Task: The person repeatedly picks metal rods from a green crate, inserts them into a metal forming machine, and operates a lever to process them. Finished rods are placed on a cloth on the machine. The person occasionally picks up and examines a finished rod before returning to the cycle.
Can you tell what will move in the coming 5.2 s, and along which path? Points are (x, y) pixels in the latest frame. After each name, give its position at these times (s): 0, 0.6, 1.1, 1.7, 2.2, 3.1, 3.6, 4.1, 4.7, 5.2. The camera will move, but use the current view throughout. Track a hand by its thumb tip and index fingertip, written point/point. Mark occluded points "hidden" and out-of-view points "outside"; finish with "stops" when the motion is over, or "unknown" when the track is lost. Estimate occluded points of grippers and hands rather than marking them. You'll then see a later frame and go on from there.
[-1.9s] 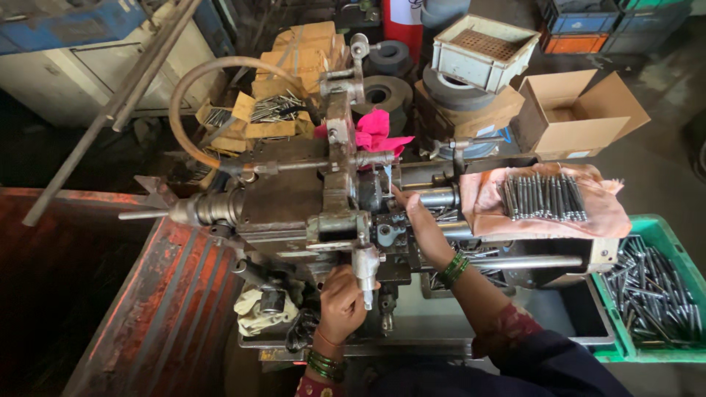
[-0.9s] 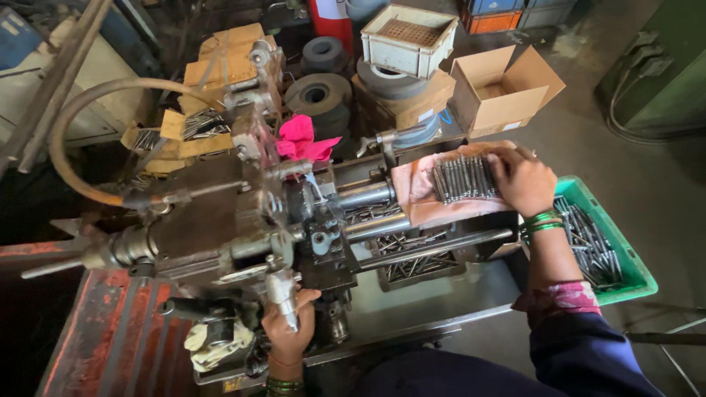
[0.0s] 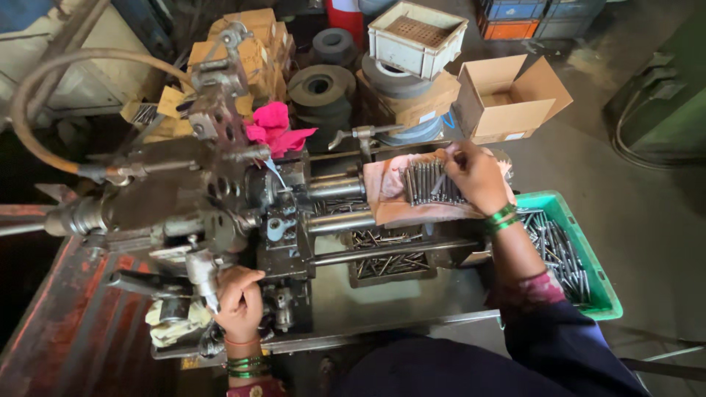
left hand: (247, 274)/(257, 273) (247, 271)/(254, 269) (245, 272)/(254, 269) (247, 277)/(255, 273) (252, 281)/(261, 278) (259, 293)/(268, 283) (247, 288)/(258, 273) (249, 288)/(246, 285) (253, 287)/(252, 279) (262, 287)/(256, 279)
right hand: (450, 160)/(454, 152) (440, 160)/(442, 147) (440, 219)/(439, 150) (438, 214)/(436, 148) (435, 212)/(435, 155) (397, 212)/(404, 161) (393, 196)/(403, 162) (398, 193)/(400, 166) (398, 191)/(396, 171) (398, 187)/(393, 166)

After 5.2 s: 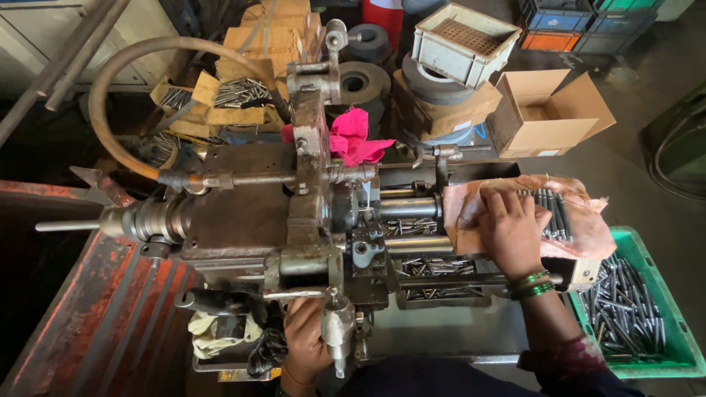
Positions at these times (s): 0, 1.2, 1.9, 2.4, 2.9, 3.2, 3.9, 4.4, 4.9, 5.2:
steel rod: hidden hidden hidden hidden hidden (503, 203) (397, 207) (418, 211) (402, 210) (387, 204)
silver machine lever: (338, 331) (306, 339) (323, 332) (321, 332) (327, 329) (331, 324) (337, 317) (336, 327) (339, 334) (338, 336)
left hand: (346, 317)/(339, 308) (326, 318)/(318, 308) (334, 317)/(339, 309) (332, 321)/(333, 309) (335, 324)/(336, 311) (332, 322)/(335, 310) (333, 317)/(332, 314) (340, 316)/(338, 307) (344, 318)/(336, 311) (345, 320)/(335, 311)
right hand: (487, 215)/(485, 192) (516, 249)/(515, 239) (488, 231)/(492, 222) (485, 232)/(500, 224) (534, 216)/(549, 211) (505, 222)/(509, 209) (405, 221)/(400, 209) (411, 218)/(410, 214) (396, 214)/(393, 209) (375, 206)/(384, 207)

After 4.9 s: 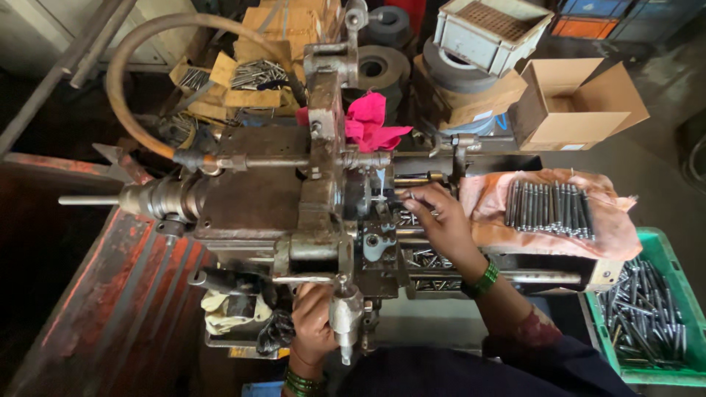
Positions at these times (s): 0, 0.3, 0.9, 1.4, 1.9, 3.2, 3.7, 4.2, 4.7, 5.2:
steel rod: (415, 200) (400, 193) (384, 195) (377, 198) (415, 195) (376, 198) stops
silver machine lever: (345, 320) (344, 322) (339, 326) (343, 320) (346, 320) (348, 304) (350, 305) (353, 306) stops
right hand: (409, 204)/(406, 198) (388, 194)/(397, 196) (385, 200)/(390, 198) (388, 199)/(386, 197) (423, 195)/(425, 198) (403, 204)/(381, 185) (408, 225)/(388, 193) (409, 232)/(388, 197) (409, 236)/(389, 198) unknown

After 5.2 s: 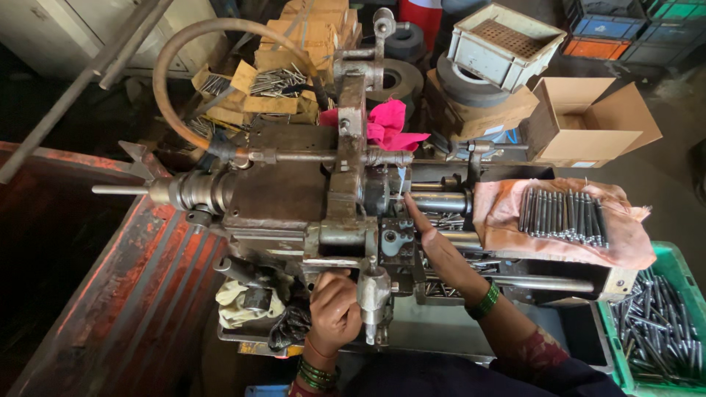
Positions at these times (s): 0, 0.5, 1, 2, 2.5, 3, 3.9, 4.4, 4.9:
steel rod: hidden hidden hidden hidden hidden hidden (578, 204) (428, 197) (433, 199)
silver machine lever: (373, 298) (372, 301) (372, 299) (356, 306) (339, 310) (338, 309) (342, 309) (336, 312) (335, 312)

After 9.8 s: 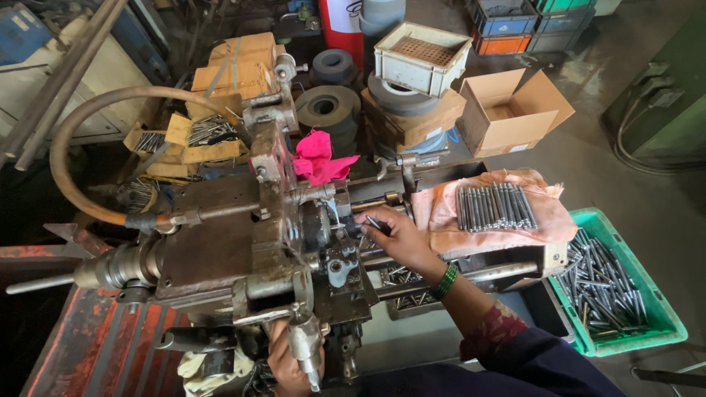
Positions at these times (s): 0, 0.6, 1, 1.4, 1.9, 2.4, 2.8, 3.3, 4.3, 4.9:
steel rod: (376, 223) (373, 226) (370, 219) (339, 225) (338, 225) (337, 226) (361, 216) (338, 224) (366, 217) (344, 222)
silver machine lever: (306, 347) (305, 347) (308, 347) (309, 352) (319, 350) (315, 351) (315, 350) (320, 339) (326, 345) (324, 344)
right hand: (363, 231)/(359, 221) (363, 228)/(357, 221) (357, 220)/(359, 219) (342, 220)/(352, 226) (341, 225)/(349, 226) (340, 225)/(347, 226) (368, 214)/(376, 221) (343, 225)/(350, 224) (378, 210)/(384, 216) (370, 217)/(362, 215)

